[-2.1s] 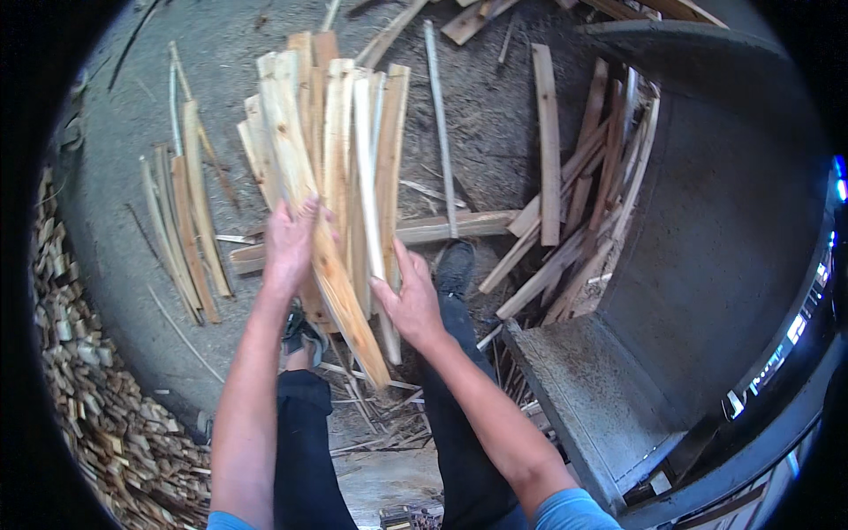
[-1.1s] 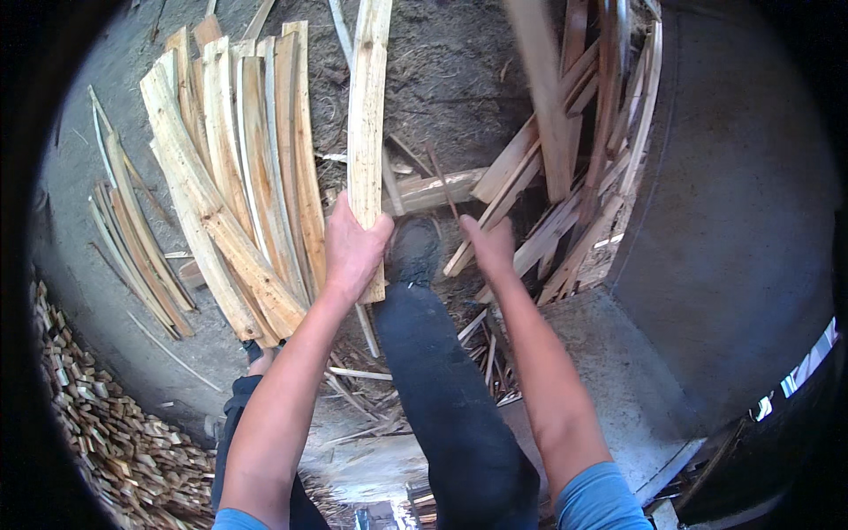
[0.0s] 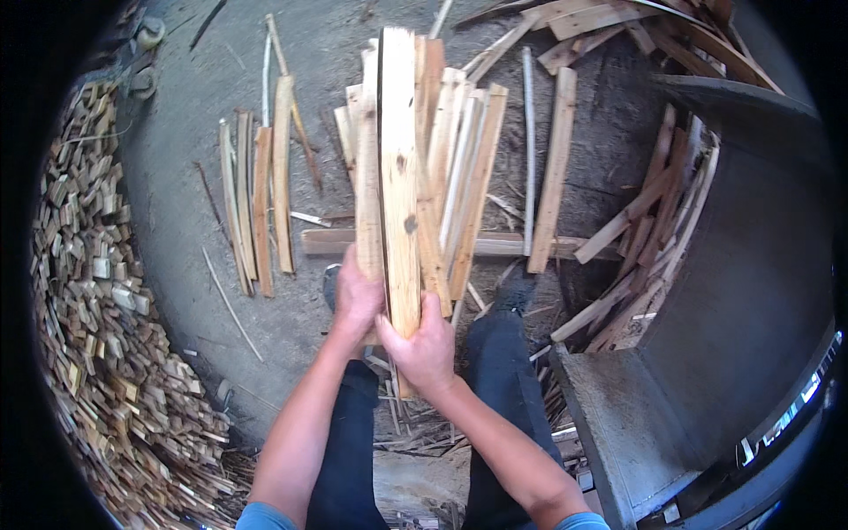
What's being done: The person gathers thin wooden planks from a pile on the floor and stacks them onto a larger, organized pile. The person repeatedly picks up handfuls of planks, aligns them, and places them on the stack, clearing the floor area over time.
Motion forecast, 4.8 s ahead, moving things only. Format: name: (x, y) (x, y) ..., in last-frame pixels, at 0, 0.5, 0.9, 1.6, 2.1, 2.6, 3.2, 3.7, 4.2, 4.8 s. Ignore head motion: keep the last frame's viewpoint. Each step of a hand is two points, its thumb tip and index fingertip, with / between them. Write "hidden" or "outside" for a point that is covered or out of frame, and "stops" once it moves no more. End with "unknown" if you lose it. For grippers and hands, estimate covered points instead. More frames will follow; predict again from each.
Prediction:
wide pale plank: (370, 199) (454, 186) (443, 173) hidden hidden hidden hidden hidden hidden hidden
narrow pale knotted plank: (400, 212) (273, 184) (262, 177) stops
tan plank: (556, 170) (556, 170) (553, 160) (494, 174) (553, 184) (553, 184) (553, 184) hidden hidden hidden
handful of reddish and pale slats: hidden hidden (671, 202) (671, 202) (651, 240) (580, 271) (530, 199) (548, 189) stops
wide tapered plank: hidden hidden hidden hidden hidden (632, 263) (633, 226) (544, 216) (538, 218) (504, 213)
orange-brown knotted plank: hidden hidden hidden hidden hidden hidden hidden (636, 252) (596, 283) (602, 274)
left hand: (381, 263)/(373, 248) (437, 313)/(407, 270) (428, 277)/(414, 234) (504, 289)/(508, 251) (589, 260)/(577, 236) (554, 326)/(536, 290) (497, 277)/(481, 236) (541, 254)/(540, 264) (509, 228)/(507, 238) (485, 219)/(481, 225)
right hand: (383, 320)/(414, 302) (277, 286)/(314, 264) (525, 215)/(562, 203) (643, 220)/(668, 233) (630, 250)/(638, 255) (488, 351)/(511, 334) (610, 238)/(624, 242) (580, 245)/(602, 230) (574, 282)/(579, 286) (573, 275)/(595, 280)

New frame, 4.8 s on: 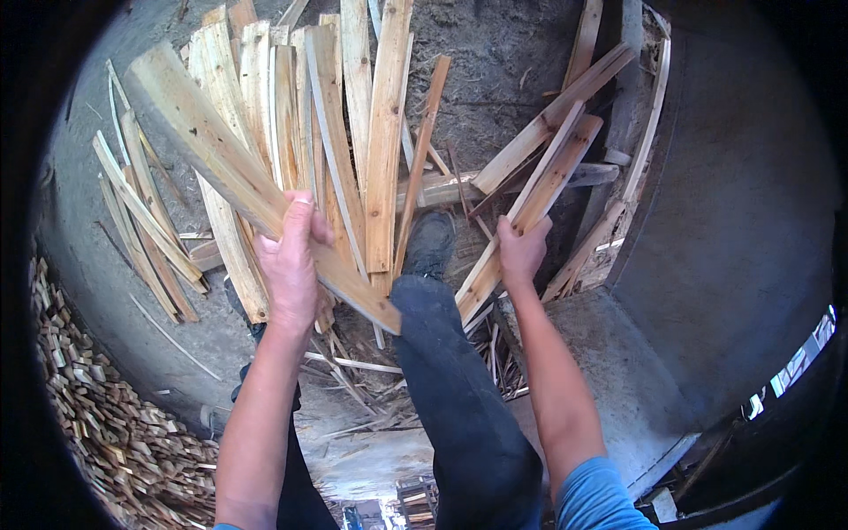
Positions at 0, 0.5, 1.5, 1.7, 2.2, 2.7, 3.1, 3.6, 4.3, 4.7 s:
large bundle of pale planks: (298, 152) (298, 152) (298, 152) (298, 152) (298, 152) (298, 152) (298, 152) (298, 152) (298, 152) (286, 172)
wide tapered plank: (258, 199) (260, 135) hidden hidden hidden hidden hidden hidden hidden hidden
orange-brown knotted plank: (533, 212) (307, 131) (307, 131) hidden hidden hidden hidden hidden hidden hidden
thin dark bark strip: (523, 166) (523, 166) (397, 166) (186, 241) (164, 201) stops
pair of light brown planks: (550, 119) (550, 119) (550, 119) (554, 121) (490, 185) (398, 207) (237, 209) (235, 173) (248, 164) hidden
smooth greyish plank: hidden hidden hidden (666, 207) (666, 207) (666, 207) (499, 85) (272, 190) (272, 190) hidden
left hand: (305, 194)/(312, 201) (303, 197)/(240, 164) (440, 225)/(421, 208) (245, 244)/(246, 233) (296, 279)/(264, 240) (399, 273)/(371, 227) (260, 231)/(234, 210) (249, 247)/(220, 225) (189, 206)/(199, 207) (191, 185)/(230, 189)
right hand: (499, 218)/(532, 218) (383, 160)/(424, 131) (422, 270)/(424, 263) (535, 125)/(577, 134) (459, 208)/(479, 202) (493, 117)/(524, 116) (484, 143)/(499, 138) (416, 186)/(428, 197) (439, 110)/(422, 130) (392, 129)/(399, 145)

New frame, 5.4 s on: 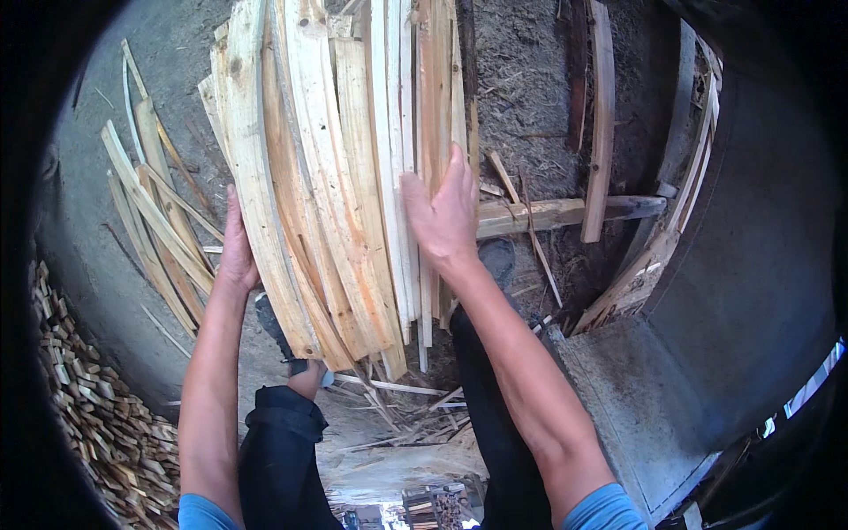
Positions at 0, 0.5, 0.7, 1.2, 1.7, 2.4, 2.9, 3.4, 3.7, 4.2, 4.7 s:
large bundle of pale planks: (351, 179) (350, 183) (350, 183) (350, 187) (335, 199) (325, 203) (327, 214) (341, 329) outside hidden hidden
left hand: (229, 188)/(273, 184) (228, 190)/(268, 184) (229, 190)/(269, 184) (229, 190)/(270, 185) (236, 210)/(281, 202) (217, 216)/(271, 190) (244, 233)/(293, 212) (262, 392)/(321, 345) outside/(251, 478) unknown
right hand: (403, 177)/(461, 149) (449, 152)/(465, 146) (483, 145)/(482, 152) (503, 153)/(497, 162) (440, 133)/(403, 154) (448, 159)/(392, 160) (442, 166)/(387, 169) unknown

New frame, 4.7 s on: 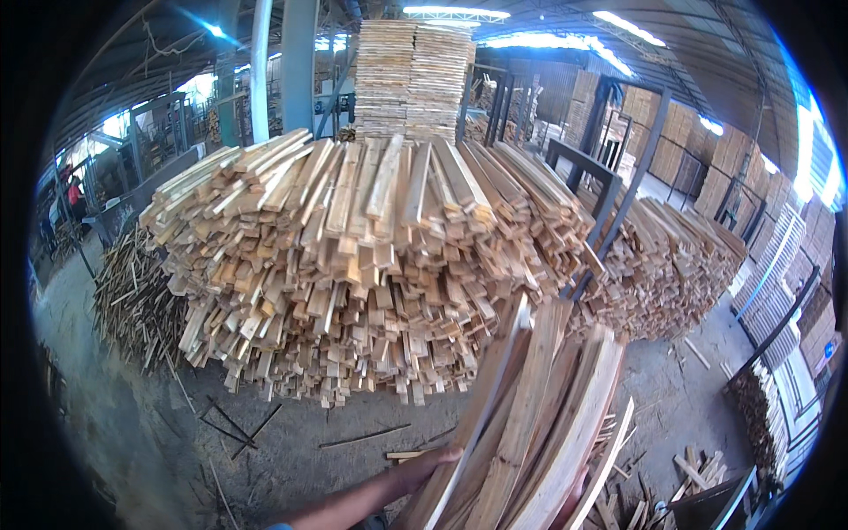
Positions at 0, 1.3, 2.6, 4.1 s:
large bundle of pale planks: (530, 424) (364, 205) (377, 175) (350, 186)
left hand: (461, 449)/(470, 454) (340, 169)/(324, 156) (368, 246)/(361, 204) (419, 197)/(424, 168)

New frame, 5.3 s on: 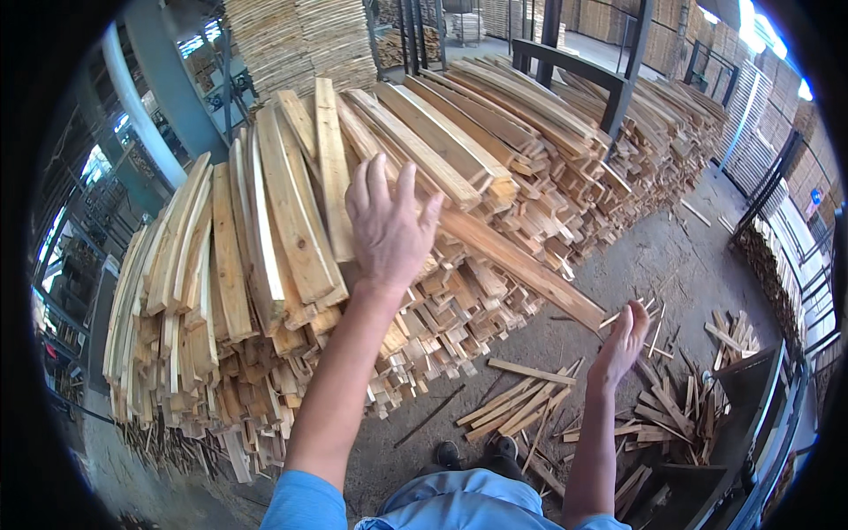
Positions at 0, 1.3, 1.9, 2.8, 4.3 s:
narrow pale knotted plank: hidden (545, 399) (545, 399) (535, 402) (548, 417)
long reddish plank: (523, 269) (598, 434) stops
left hand: (438, 195)/(404, 164) (429, 480)/(428, 465) (481, 413)/(479, 402) (488, 418)/(482, 412) (506, 399)/(505, 400)
right hand: (623, 308)/(620, 298) (522, 508)/(524, 510) (508, 435)/(519, 440) (492, 425)/(496, 430) (505, 446)/(502, 447)

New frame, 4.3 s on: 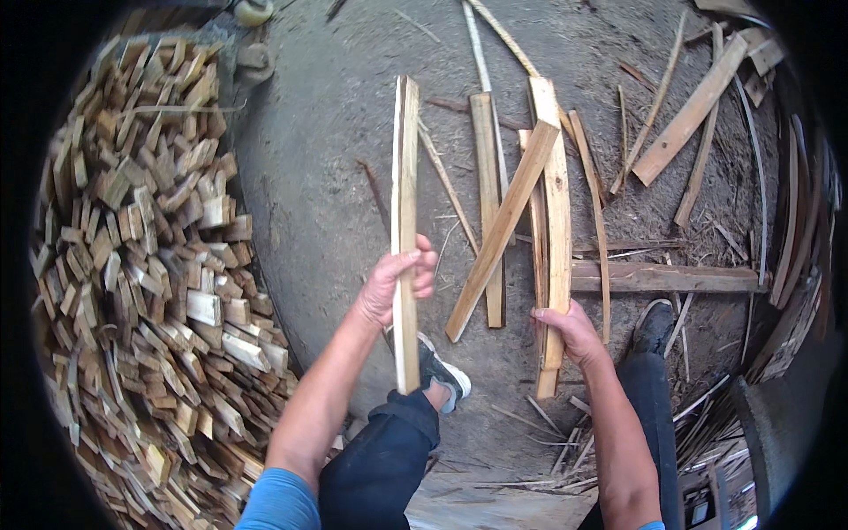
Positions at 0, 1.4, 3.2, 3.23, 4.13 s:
small bunch of narrow slats: (408, 238) (639, 413) hidden hidden hidden
left hand: (418, 253)/(431, 241) (523, 454)/(564, 403) outside outside outside/(432, 527)
right hand: (538, 311)/(539, 302) (591, 443)/(581, 412) unknown

